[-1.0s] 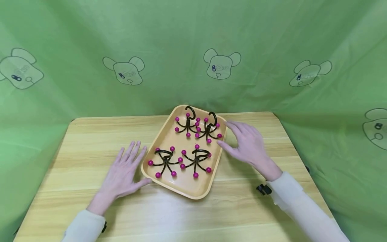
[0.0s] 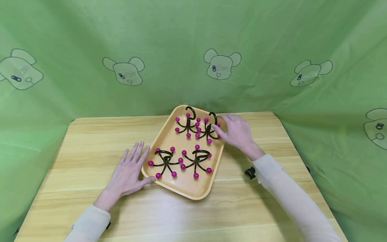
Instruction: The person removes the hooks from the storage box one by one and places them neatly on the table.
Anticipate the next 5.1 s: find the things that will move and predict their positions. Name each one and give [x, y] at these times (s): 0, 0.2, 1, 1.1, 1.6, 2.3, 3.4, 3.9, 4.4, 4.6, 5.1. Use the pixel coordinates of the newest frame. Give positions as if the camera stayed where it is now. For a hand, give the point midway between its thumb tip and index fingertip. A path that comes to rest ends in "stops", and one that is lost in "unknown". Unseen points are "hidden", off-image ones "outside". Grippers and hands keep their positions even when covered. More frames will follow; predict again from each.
black hook with pink ball tips: [208, 131] [208, 131] [208, 131] [208, 131] [208, 131] [211, 126] [228, 122] [239, 123] [245, 127] stops
right hand: [225, 121] [223, 119] [224, 118] [224, 118] [224, 118] [226, 115] [242, 110] [256, 111] [261, 114] [261, 116] [259, 118]

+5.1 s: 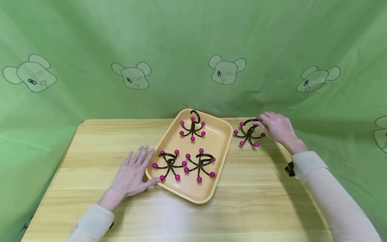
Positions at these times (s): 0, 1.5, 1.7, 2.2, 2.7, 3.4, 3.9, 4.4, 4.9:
right hand: [264, 123] [257, 117] [251, 116] [234, 114] [217, 115] [206, 114] stops

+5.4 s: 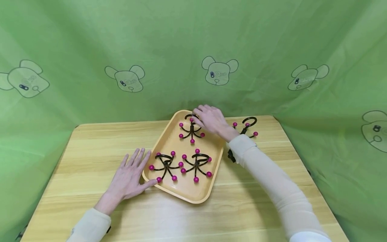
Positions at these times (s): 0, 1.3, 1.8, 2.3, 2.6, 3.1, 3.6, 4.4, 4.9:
black hook with pink ball tips: [192, 130] [208, 132] [219, 134] [232, 137] [240, 139] [252, 143] [265, 144] [275, 138] [276, 137]
right hand: [202, 116] [222, 117] [233, 119] [249, 122] [258, 124] [270, 129] [283, 130] [292, 125] [294, 123]

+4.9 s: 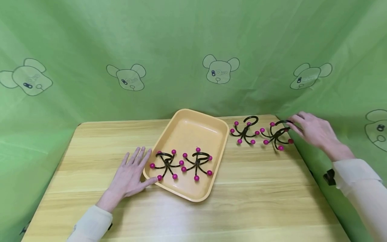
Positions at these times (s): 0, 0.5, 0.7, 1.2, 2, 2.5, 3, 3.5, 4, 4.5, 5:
right hand: [296, 122] [298, 123] [298, 122] [294, 120] [291, 120] [283, 122] [269, 126] [256, 132] [238, 140] [225, 148] [215, 151]

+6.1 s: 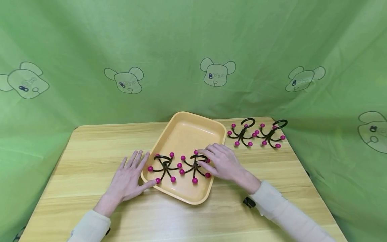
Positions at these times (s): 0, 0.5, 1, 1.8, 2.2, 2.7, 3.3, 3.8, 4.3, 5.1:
black hook with pink ball tips: [196, 165] [196, 166] [196, 165] [201, 160] [207, 158] [219, 157] [236, 157] [245, 160] [247, 163] [250, 162]
right hand: [207, 156] [208, 157] [206, 156] [214, 151] [221, 148] [235, 146] [253, 145] [263, 149] [264, 153] [266, 151]

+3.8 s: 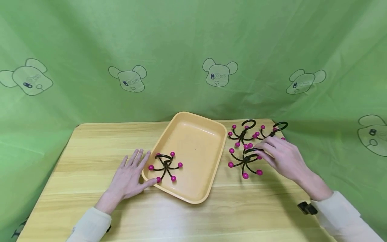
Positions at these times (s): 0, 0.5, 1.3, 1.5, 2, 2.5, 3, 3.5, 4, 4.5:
right hand: [263, 150] [264, 153] [266, 152] [267, 150] [267, 150] [265, 150] [253, 151] [230, 151] [206, 153] [189, 156]

